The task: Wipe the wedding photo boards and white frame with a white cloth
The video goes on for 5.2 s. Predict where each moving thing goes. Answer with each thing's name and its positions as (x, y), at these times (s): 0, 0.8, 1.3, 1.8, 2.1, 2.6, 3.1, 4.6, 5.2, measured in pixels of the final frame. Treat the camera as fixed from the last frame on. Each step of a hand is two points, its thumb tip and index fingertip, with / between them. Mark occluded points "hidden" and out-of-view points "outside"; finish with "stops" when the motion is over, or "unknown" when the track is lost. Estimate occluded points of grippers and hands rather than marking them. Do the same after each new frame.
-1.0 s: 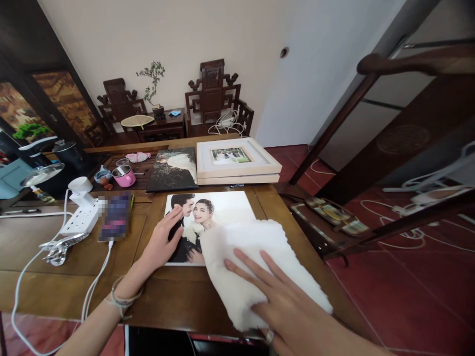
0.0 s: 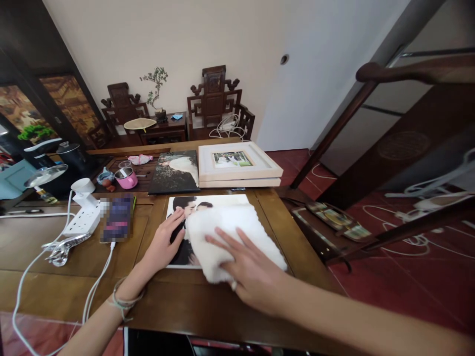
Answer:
white fluffy cloth: (232, 241) (236, 264) (220, 209) (244, 238) (226, 215) (238, 256) (194, 198) (240, 202) (246, 239)
right hand: (237, 281)/(217, 274) (235, 312)/(214, 299) (215, 234)/(200, 227) (249, 275)/(229, 273) (221, 243)/(206, 235) (254, 300)/(227, 297) (186, 210)/(177, 213) (236, 217)/(228, 217) (251, 274)/(231, 272)

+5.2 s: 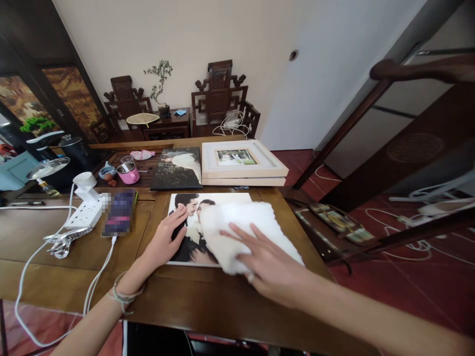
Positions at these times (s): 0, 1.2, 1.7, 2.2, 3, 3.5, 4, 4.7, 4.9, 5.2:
white fluffy cloth: (249, 237) (226, 200) (241, 272) (219, 198) (240, 214) (216, 261) (207, 203) (246, 201) (260, 236) (253, 254)
left hand: (187, 227)/(193, 212) (188, 227)/(193, 209) (187, 226)/(191, 210) (187, 227)/(192, 210) (186, 226)/(191, 210) (175, 224)/(181, 201) (188, 228)/(193, 211) stops
right hand: (253, 272)/(232, 269) (222, 223)/(207, 216) (237, 327)/(223, 317) (215, 219)/(200, 212) (229, 238)/(216, 229) (221, 310)/(199, 299) (208, 219)/(195, 216) (241, 211)/(236, 217) (260, 271)/(247, 273) (264, 297)/(244, 296)

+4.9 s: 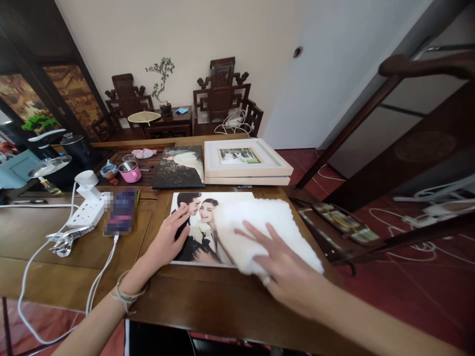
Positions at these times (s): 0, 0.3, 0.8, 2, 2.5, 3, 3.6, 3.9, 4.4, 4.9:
white fluffy cloth: (264, 235) (257, 254) (257, 215) (256, 251) (239, 220) (232, 218) (240, 267) (241, 222) (217, 260) (220, 201)
left hand: (189, 227)/(195, 211) (190, 226)/(196, 211) (191, 226)/(195, 211) (191, 226)/(195, 211) (191, 226)/(196, 211) (191, 226)/(196, 211) (190, 226)/(197, 210) (190, 226)/(196, 211) (178, 220)/(181, 198) (191, 226)/(197, 213)
right hand: (264, 271)/(251, 273) (269, 297)/(248, 296) (252, 243)/(240, 242) (258, 291)/(237, 283) (231, 253)/(216, 245) (227, 246)/(210, 237) (228, 316)/(215, 300) (233, 251)/(216, 242) (215, 316)/(205, 300) (210, 219)/(198, 215)

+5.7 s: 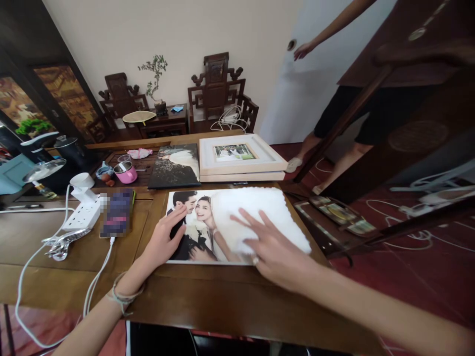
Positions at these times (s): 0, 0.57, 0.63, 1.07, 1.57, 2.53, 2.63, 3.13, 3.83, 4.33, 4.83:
white fluffy cloth: (258, 221) (243, 201) (238, 200) (209, 245) (370, 189) (286, 187) (277, 202) (258, 220) (254, 215) (266, 249) (243, 196)
white wedding photo board with yellow stand: (216, 225) (216, 225) (216, 225) (209, 235) (251, 199) (215, 229) (214, 229) stops
left hand: (186, 225)/(191, 211) (183, 222)/(187, 206) (181, 220)/(184, 203) (133, 210)/(149, 183) (170, 239)/(161, 214) (169, 212)/(175, 212) (170, 212)/(176, 212) (178, 216)/(174, 216) (183, 228)/(172, 206) (181, 225)/(184, 208) (179, 225)/(183, 208)
right hand: (254, 252)/(241, 251) (234, 222)/(222, 217) (225, 222)/(214, 215) (192, 303)/(193, 285) (286, 210)/(300, 222) (292, 211)/(317, 227) (275, 226)/(288, 246) (253, 240)/(257, 252) (254, 235)/(242, 240) (270, 283)/(246, 278) (252, 219)/(227, 216)

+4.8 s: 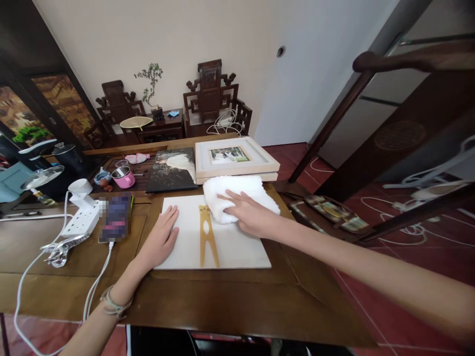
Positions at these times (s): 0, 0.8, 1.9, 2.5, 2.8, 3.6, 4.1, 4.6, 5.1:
white fluffy cloth: (237, 198) (226, 204) (222, 265) (218, 264) (216, 228) (214, 211) (192, 197) (265, 257) (245, 202)
right hand: (247, 220)/(224, 218) (225, 229)/(204, 220) (204, 308)/(200, 293) (197, 302)/(195, 292) (205, 260)/(195, 252) (208, 230)/(193, 227) (192, 209)/(182, 216) (262, 289)/(242, 284) (252, 226)/(236, 225)

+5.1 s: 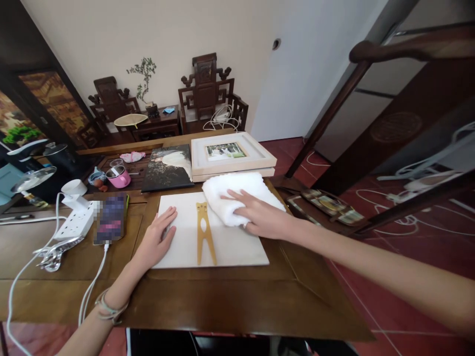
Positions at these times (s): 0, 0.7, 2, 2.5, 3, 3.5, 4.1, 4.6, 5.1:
white fluffy cloth: (241, 199) (240, 197) (264, 261) (236, 205) (235, 227) (232, 260) (222, 210) (219, 213) (219, 245)
right hand: (249, 223)/(233, 223) (237, 221)/(225, 219) (274, 303)/(249, 300) (229, 228)/(213, 224) (236, 258)/(213, 254) (226, 303)/(207, 294) (217, 240)/(198, 235) (219, 239)/(197, 234) (212, 283)/(201, 274)

